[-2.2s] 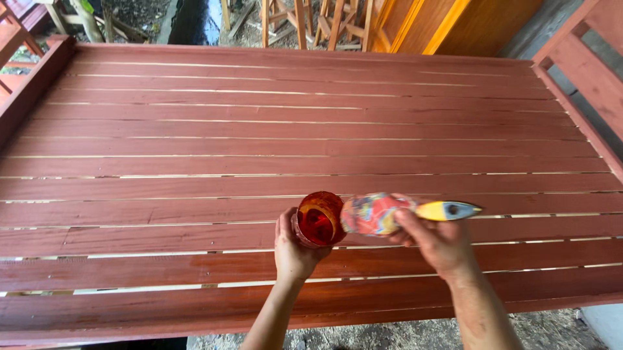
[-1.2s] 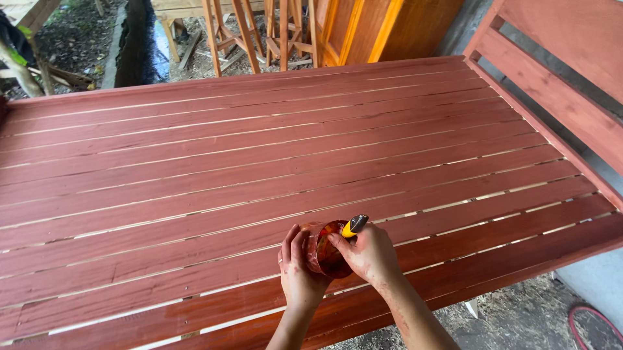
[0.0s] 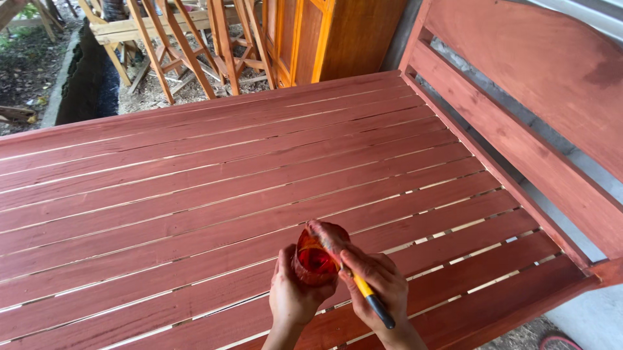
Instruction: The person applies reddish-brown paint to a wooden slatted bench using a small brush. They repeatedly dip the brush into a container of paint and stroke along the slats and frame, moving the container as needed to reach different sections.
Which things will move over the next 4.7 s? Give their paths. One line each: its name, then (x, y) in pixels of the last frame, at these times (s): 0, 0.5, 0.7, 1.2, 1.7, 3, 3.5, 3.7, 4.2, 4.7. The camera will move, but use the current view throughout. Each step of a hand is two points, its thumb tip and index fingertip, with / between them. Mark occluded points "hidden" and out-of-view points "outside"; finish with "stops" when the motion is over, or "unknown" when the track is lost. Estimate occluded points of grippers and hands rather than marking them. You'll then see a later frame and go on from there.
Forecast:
red-stained plastic paint cup: (315, 260) (344, 246) (347, 246) (322, 232) (311, 224) (307, 216) stops
cloth-wrapped paintbrush with yellow handle: (350, 268) (383, 255) (393, 254) (411, 261) (409, 284) (438, 256) (543, 230) (538, 226) (516, 235) (513, 240)
left hand: (334, 280)/(299, 244) (361, 271)/(329, 237) (366, 271)/(332, 235) (339, 256)/(308, 227) (330, 246)/(301, 217) (346, 273)/(334, 257) (400, 273)/(389, 255) (406, 274)/(394, 256) (411, 269)/(401, 251) (411, 270)/(400, 253)
right hand: (341, 270)/(346, 252) (377, 258)/(392, 243) (387, 257)/(402, 244) (439, 270)/(410, 260) (421, 282)/(405, 283) (433, 254)/(431, 246) (531, 227)/(538, 220) (543, 222)/(533, 215) (516, 244)/(513, 218) (516, 251)/(518, 224)

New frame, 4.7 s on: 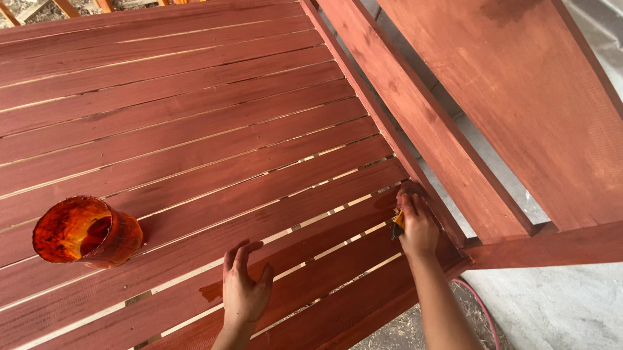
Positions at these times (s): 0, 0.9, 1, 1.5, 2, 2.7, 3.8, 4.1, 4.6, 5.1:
cloth-wrapped paintbrush with yellow handle: (401, 211) (418, 195) (419, 195) (202, 279) outside (40, 294) outside (79, 314) (318, 233) (129, 324)
left hand: (267, 267)/(258, 246) (229, 263)/(226, 243) (217, 274)/(216, 252) outside/(25, 345) outside outside outside outside outside/(9, 339) outside
right hand: (403, 222)/(406, 194) (409, 195)/(420, 181) (407, 194)/(415, 182) (192, 281)/(200, 262) outside (23, 299)/(37, 278) outside (63, 321)/(78, 293) (310, 233)/(320, 221) (127, 322)/(109, 306)

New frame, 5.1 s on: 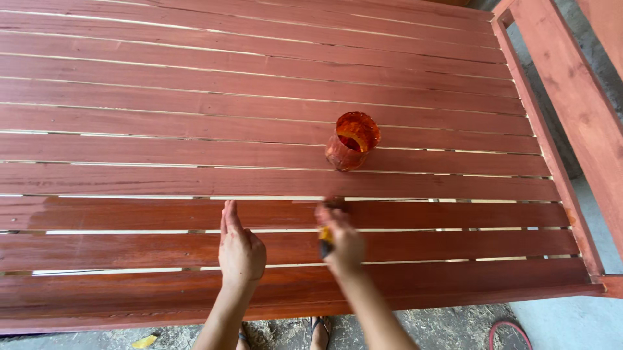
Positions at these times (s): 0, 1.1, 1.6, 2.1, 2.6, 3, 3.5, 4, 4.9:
cloth-wrapped paintbrush with yellow handle: (327, 228) (276, 230) (268, 200) (421, 218) (550, 235) (511, 237) (489, 235) (550, 230) (557, 245)
left hand: (244, 228)/(230, 196) (173, 237)/(151, 200) (168, 238)/(144, 198) (321, 225)/(318, 192) (406, 223)/(406, 194) (401, 211)/(402, 181) (388, 206)/(386, 178) (415, 217)/(414, 186) (442, 230)/(446, 200)
right hand: (324, 227)/(319, 210) (265, 234)/(259, 217) (258, 195)/(264, 189) (412, 212)/(417, 209) (538, 229)/(544, 230) (508, 235)/(511, 219) (481, 234)/(478, 220) (539, 225)/(545, 216) (549, 244)/(562, 235)

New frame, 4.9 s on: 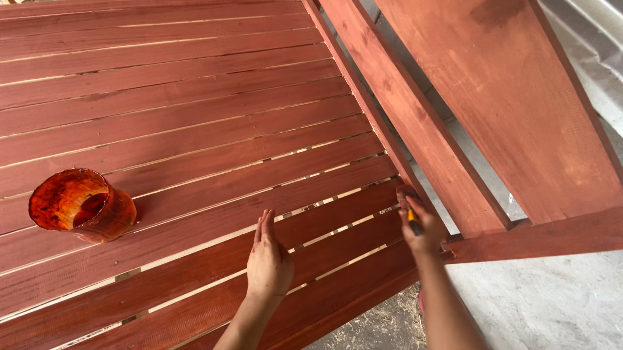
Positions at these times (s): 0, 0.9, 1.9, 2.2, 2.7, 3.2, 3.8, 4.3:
red-stained plastic paint cup: (82, 205) (82, 205) outside outside outside hidden outside outside
cloth-wrapped paintbrush with yellow handle: (409, 209) (312, 235) (68, 332) outside outside outside (64, 293) outside
left hand: (273, 246)/(268, 212) (168, 235)/(96, 233) (29, 259)/outside outside outside outside outside outside
right hand: (402, 211)/(410, 198) (310, 235)/(309, 218) (52, 334)/(65, 301) outside outside outside (43, 294)/(70, 284) outside

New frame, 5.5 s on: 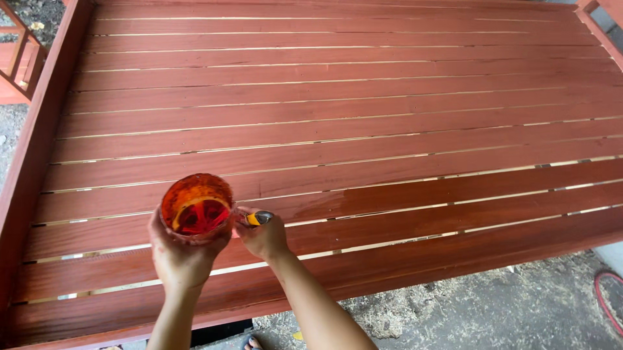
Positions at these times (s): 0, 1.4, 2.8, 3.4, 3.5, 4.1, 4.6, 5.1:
red-stained plastic paint cup: (198, 211) (226, 249) (213, 244) (232, 190) (239, 183) (274, 152) (284, 131) (283, 129)
cloth-wrapped paintbrush with yellow handle: (252, 219) (320, 238) (259, 196) (250, 173) (254, 164) (294, 139) (349, 135) (333, 169)
left hand: (230, 227)/(165, 201) (246, 263)/(207, 219) (250, 254)/(205, 209) (261, 210)/(217, 176) (262, 204)/(221, 170) (288, 179)/(256, 143) (299, 158)/(264, 128) (257, 173)/(231, 144)
right hand: (236, 223)/(240, 210) (319, 227)/(317, 225) (231, 197)/(251, 182) (232, 186)/(241, 164) (237, 179)/(242, 158) (278, 140)/(284, 132) (353, 129)/(352, 131) (340, 163)/(337, 162)

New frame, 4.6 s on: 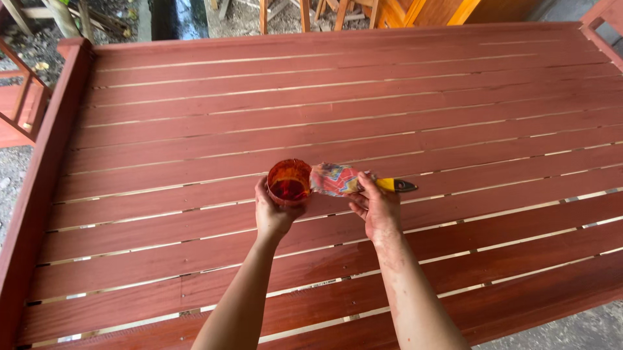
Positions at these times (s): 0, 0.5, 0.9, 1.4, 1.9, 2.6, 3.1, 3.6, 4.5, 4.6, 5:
cloth-wrapped paintbrush with yellow handle: (358, 182) (343, 218) (243, 257) (146, 276) (329, 252) (364, 253) (147, 300) (167, 269) (114, 281) (125, 275) (140, 274)
left hand: (306, 206)/(268, 175) (262, 223)/(233, 194) (105, 302)/(92, 270) outside (161, 331)/(160, 291) (184, 312)/(182, 274) outside/(19, 336) outside outside outside outside
right hand: (363, 177)/(362, 177) (351, 213)/(347, 209) (232, 256)/(239, 246) (128, 279)/(142, 265) (318, 251)/(328, 248) (350, 251)/(360, 238) (132, 297)/(137, 279) (151, 268)/(162, 252) (91, 285)/(107, 267) (104, 278)/(119, 261) (127, 278)/(140, 257)

